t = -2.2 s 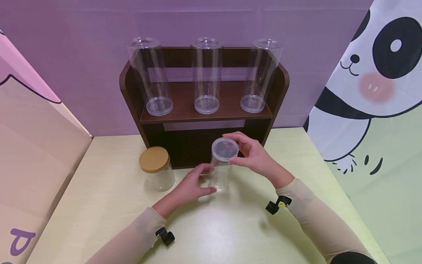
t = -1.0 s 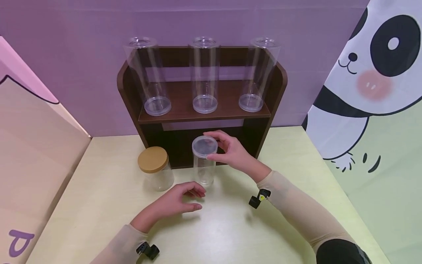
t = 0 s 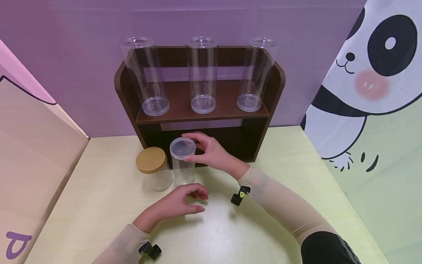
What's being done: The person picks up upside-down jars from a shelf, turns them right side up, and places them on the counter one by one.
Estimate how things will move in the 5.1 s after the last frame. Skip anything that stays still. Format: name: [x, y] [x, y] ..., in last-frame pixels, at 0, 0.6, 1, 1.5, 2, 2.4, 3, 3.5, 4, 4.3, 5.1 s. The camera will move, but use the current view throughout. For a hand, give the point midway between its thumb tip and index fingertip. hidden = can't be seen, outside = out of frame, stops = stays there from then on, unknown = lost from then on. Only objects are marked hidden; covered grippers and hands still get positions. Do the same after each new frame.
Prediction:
left hand: [202, 200] [202, 201] [202, 201] [203, 201] [203, 200] [203, 199] [204, 199] [204, 198] [206, 198] [206, 198] [197, 174]
right hand: [179, 147] [174, 151] [173, 149] [174, 149] [180, 147] [206, 147] [247, 137] [259, 127] [256, 122] stops

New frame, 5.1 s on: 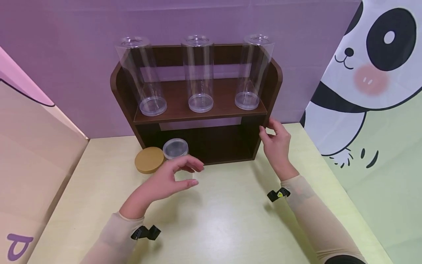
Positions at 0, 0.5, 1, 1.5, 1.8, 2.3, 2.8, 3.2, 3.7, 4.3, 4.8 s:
tall clear plastic jar: [144, 78] [144, 78] [144, 78] [144, 78] [144, 78] [142, 77] [146, 80] [153, 92] [172, 115] [194, 136] [204, 147]
left hand: [195, 173] [173, 145] [138, 95] [119, 50] [128, 49] [133, 53] [134, 56] [142, 69] [162, 95] [189, 121] [200, 133]

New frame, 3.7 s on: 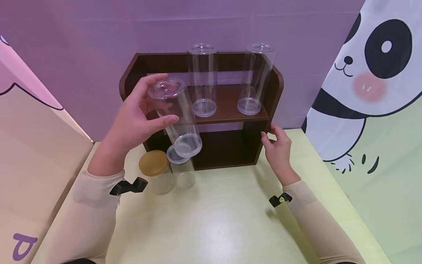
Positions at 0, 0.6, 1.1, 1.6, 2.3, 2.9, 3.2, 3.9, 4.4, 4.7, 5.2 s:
tall clear plastic jar: [177, 119] [198, 140] [207, 151] [211, 151] [215, 154] [208, 150] [211, 149] [211, 153] [217, 152] [222, 153] [226, 160]
left hand: [168, 100] [194, 124] [204, 136] [206, 137] [209, 140] [194, 141] [187, 144] [181, 159] [188, 164] [196, 168] [207, 178]
right hand: [256, 129] [256, 128] [259, 133] [219, 167] [208, 175] [221, 163] [230, 153] [234, 147] [239, 140] [241, 136] [233, 139]

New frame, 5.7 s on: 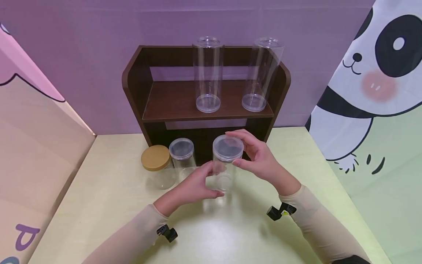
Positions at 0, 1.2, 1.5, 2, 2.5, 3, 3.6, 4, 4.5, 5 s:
tall clear plastic jar: [226, 164] [221, 159] [215, 158] [210, 157] [207, 160] stops
left hand: [218, 179] [204, 190] stops
right hand: [222, 147] [217, 144] [211, 143] [206, 143] [202, 148] [202, 148] [202, 148] [202, 148] [209, 146] [224, 153]

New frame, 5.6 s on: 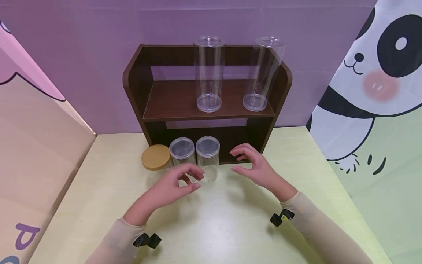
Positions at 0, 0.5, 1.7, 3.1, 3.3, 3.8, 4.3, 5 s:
tall clear plastic jar: [209, 75] [209, 75] [209, 75] [209, 75] [209, 75] [209, 75] [210, 75] [214, 94]
left hand: [197, 179] [144, 129] [134, 105] stops
right hand: [225, 161] [226, 161] [228, 155] [212, 90] [208, 86] [204, 85] [205, 86] [209, 105]

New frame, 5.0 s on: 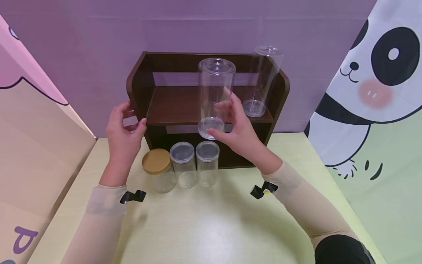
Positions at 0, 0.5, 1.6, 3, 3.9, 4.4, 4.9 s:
tall clear plastic jar: [214, 99] [216, 122] [216, 151] [209, 169] [202, 168] [207, 167] [208, 165]
left hand: [137, 111] [137, 111] [138, 111] [201, 146] [195, 151] [180, 159] [174, 162]
right hand: [210, 110] [211, 131] [213, 158] [205, 176] [209, 176] [219, 170] [227, 163]

